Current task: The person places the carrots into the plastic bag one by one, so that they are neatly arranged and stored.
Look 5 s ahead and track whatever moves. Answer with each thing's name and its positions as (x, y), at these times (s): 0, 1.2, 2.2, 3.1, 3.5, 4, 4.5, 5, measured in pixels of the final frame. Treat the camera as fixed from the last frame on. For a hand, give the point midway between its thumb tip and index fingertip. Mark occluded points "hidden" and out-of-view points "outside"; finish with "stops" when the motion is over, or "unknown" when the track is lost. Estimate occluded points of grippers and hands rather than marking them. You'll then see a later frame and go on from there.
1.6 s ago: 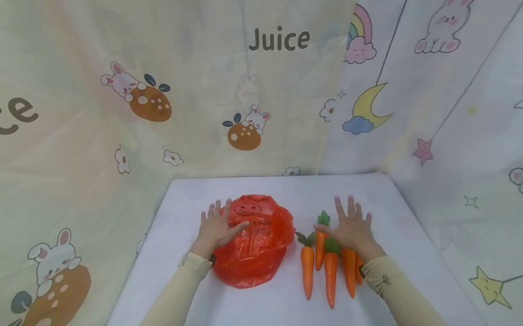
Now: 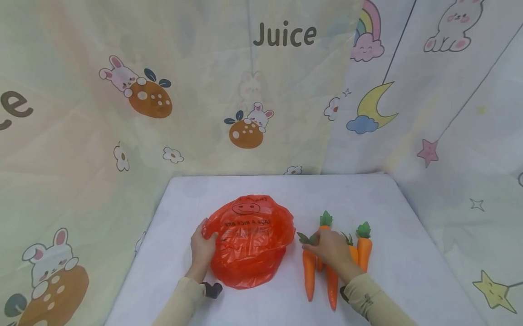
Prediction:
orange toy carrot: (309, 270) (307, 271) (259, 223) (231, 234) stops
right hand: (310, 247) (306, 258) (266, 209) (239, 221) (236, 224) (238, 225) (237, 226) (269, 203)

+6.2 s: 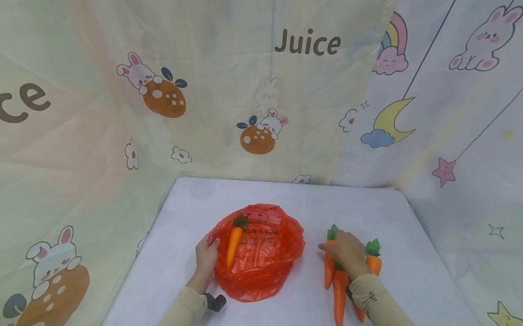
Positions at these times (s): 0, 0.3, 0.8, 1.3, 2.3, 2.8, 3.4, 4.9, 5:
orange toy carrot: (329, 262) (330, 261) (329, 261) (321, 252) (299, 248) (272, 245) (251, 229) (247, 246) (247, 246)
right hand: (331, 252) (332, 259) (331, 259) (322, 244) (298, 234) (270, 230) (255, 215) (252, 235) (253, 235)

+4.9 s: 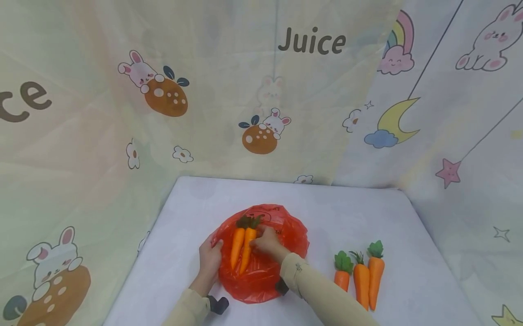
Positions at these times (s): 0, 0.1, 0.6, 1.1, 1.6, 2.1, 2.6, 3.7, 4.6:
orange toy carrot: (342, 282) (342, 282) (342, 282) (342, 282) (342, 282) (342, 282) (342, 282) (347, 302) (327, 290)
right hand: (254, 235) (254, 235) (255, 236) (270, 230) (308, 224) (340, 245) (344, 268) (341, 284) (318, 261)

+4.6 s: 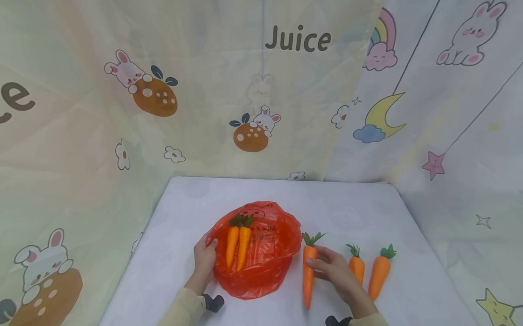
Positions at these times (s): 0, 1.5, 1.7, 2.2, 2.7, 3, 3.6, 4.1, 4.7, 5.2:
orange toy carrot: (309, 271) (258, 229) (257, 230) (257, 238) (260, 241) stops
right hand: (310, 255) (264, 214) (264, 214) (261, 224) (259, 229) (258, 229) (258, 232) (266, 225) (310, 207) (354, 238)

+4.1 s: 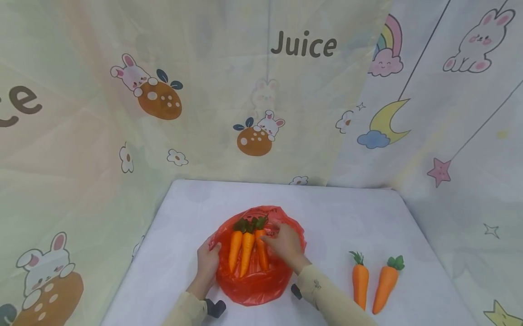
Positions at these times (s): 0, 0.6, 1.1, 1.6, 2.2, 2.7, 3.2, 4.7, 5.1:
orange toy carrot: (360, 285) (360, 285) (360, 285) (360, 285) (361, 291) (343, 284) (309, 270) (266, 234) (271, 238)
right hand: (268, 231) (314, 213) (358, 246) (364, 268) (365, 283) (341, 272) (304, 254) (273, 222) (274, 224)

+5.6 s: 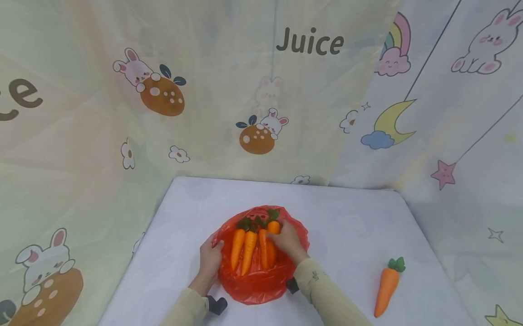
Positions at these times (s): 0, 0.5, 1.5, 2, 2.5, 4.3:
right hand: (273, 229) (272, 232) (271, 240) (285, 219) (345, 217) (385, 282)

